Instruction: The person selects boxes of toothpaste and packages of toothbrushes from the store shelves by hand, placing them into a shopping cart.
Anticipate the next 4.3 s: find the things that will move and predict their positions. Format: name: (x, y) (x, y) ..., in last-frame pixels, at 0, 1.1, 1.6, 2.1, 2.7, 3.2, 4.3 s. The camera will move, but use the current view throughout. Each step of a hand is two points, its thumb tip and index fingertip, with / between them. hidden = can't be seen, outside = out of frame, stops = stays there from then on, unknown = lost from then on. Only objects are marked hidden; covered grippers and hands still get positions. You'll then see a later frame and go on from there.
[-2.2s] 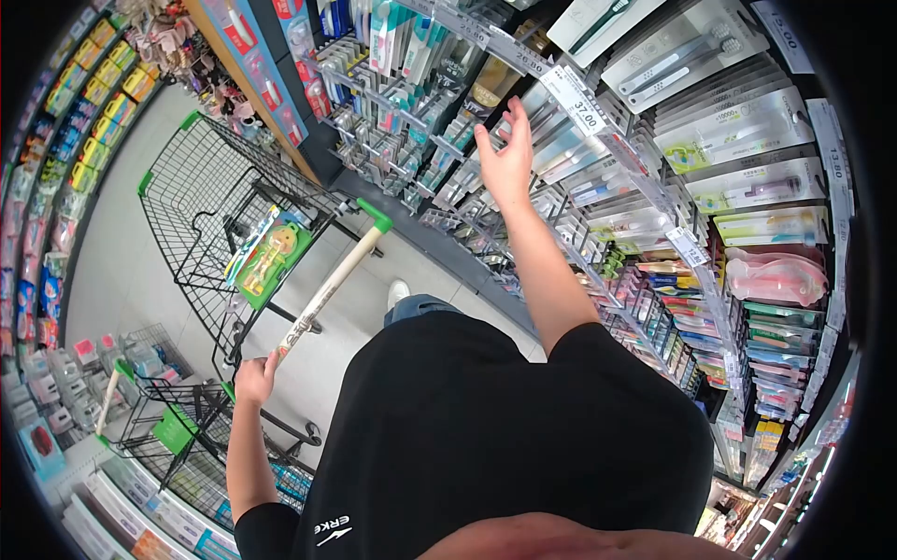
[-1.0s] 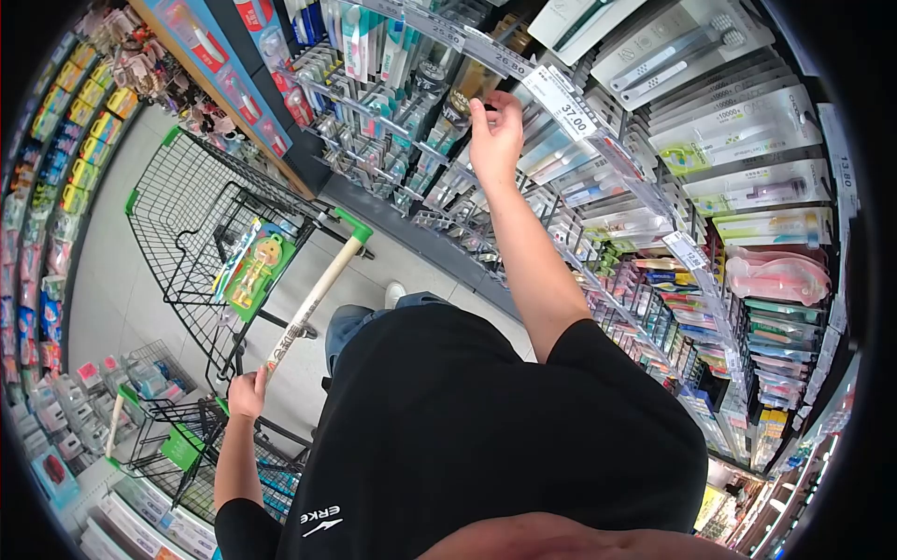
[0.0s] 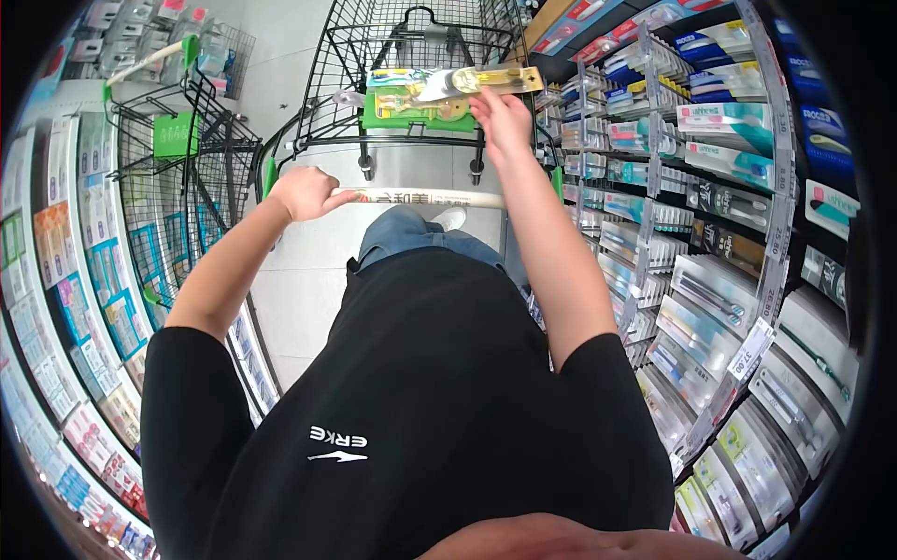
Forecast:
wire shopping cart with green trim: (418, 77) (415, 88) (429, 84) (434, 89) (449, 100) (455, 102) (420, 96)
gold toothbrush package: (469, 83) (435, 92) stops
left hand: (352, 195)/(322, 199) (368, 217)/(332, 223) (368, 220)/(334, 224) (367, 221)/(329, 225) (363, 214)/(326, 220) (363, 215)/(326, 221) (395, 100)/(406, 75)
right hand: (483, 88)/(487, 91) (480, 178)/(495, 196) (482, 182)/(490, 207) (481, 191)/(486, 209) (479, 193)/(483, 209) (481, 194)/(484, 210) (477, 187)/(480, 206)

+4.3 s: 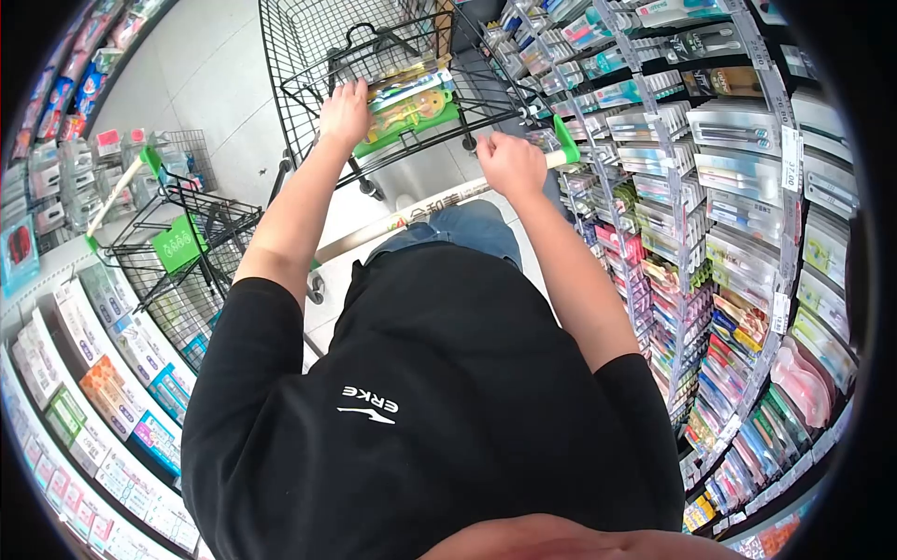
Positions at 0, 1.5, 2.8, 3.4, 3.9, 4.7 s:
wire shopping cart with green trim: (385, 87) (386, 81) (412, 64) (412, 66) (409, 65) (380, 101)
gold toothbrush package: (399, 80) (402, 80) (716, 113) (711, 97) (716, 93) (722, 85)
left hand: (364, 104)/(360, 79) (367, 104)/(365, 86) (433, 218)/(432, 195) (435, 217)/(430, 198) (433, 217)/(426, 197) (395, 149)/(383, 128)
right hand: (482, 139)/(494, 154) (481, 140)/(493, 155) (741, 108)/(730, 102) (740, 91)/(729, 87) (730, 95)/(736, 104) (498, 173)/(510, 174)

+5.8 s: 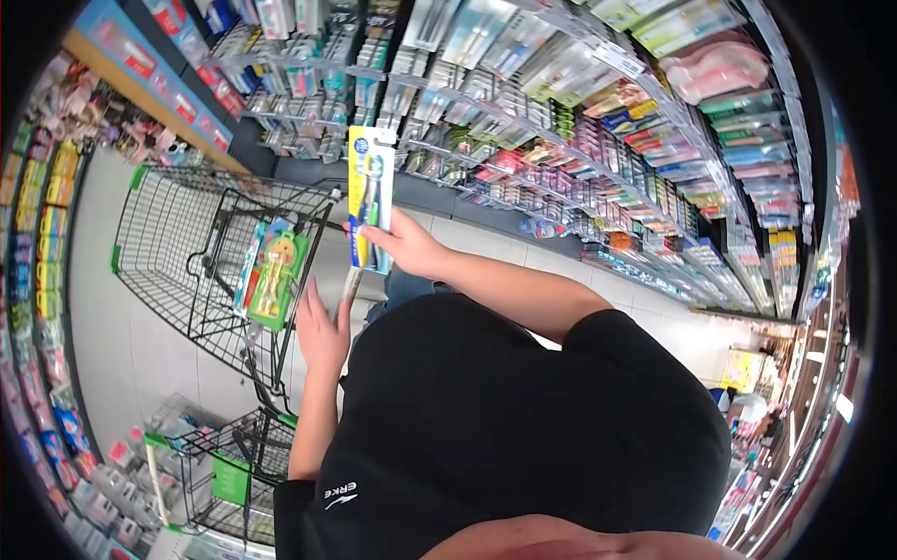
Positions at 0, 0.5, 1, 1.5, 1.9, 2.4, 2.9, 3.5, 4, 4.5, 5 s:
wire shopping cart with green trim: (231, 266) (257, 260) (302, 250) (331, 266) (346, 265) (340, 275) (332, 273) (331, 271) (331, 269) (337, 268) (330, 268)
yellow and blue toothbrush twin pack: (370, 199) (473, 213) (587, 201) (618, 187) (639, 162) (642, 155) (639, 149) (642, 135) stops
left hand: (347, 303)/(315, 283) (338, 307)/(341, 337) (356, 299)/(359, 328) (385, 311)/(381, 337) (407, 314)/(397, 338) (405, 316)/(392, 338) (397, 317)/(384, 338) (395, 316)/(383, 337) (387, 313)/(378, 338) stops
right hand: (361, 232)/(351, 221) (487, 240)/(477, 232) (598, 217)/(592, 209) (633, 199)/(625, 186) (650, 171)/(645, 166) (653, 156)/(647, 151) (650, 148)/(643, 144) (647, 144)/(653, 143) (624, 110)/(646, 97) (621, 95)/(647, 90) (619, 113)/(642, 104)

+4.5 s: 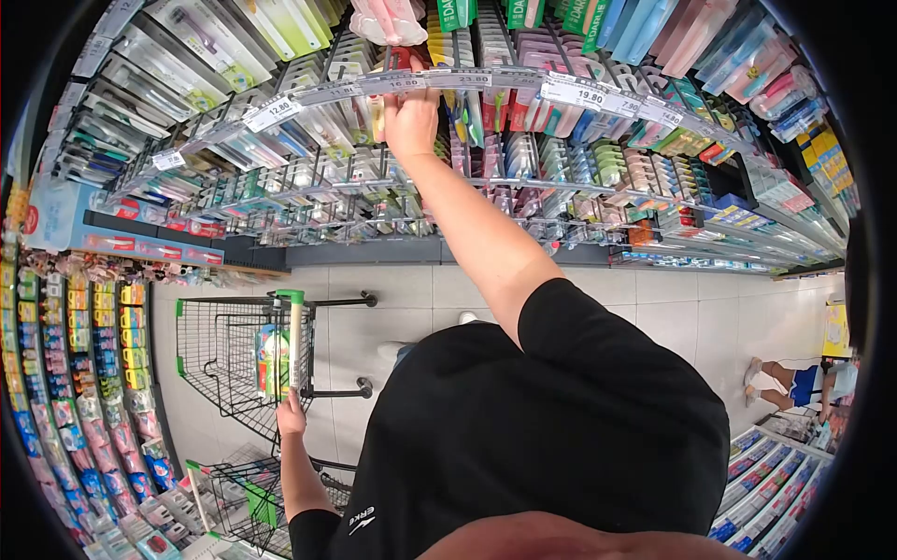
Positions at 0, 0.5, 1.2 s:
right hand: (385, 98)/(415, 62) (396, 120)/(410, 87) (441, 262)/(431, 246)

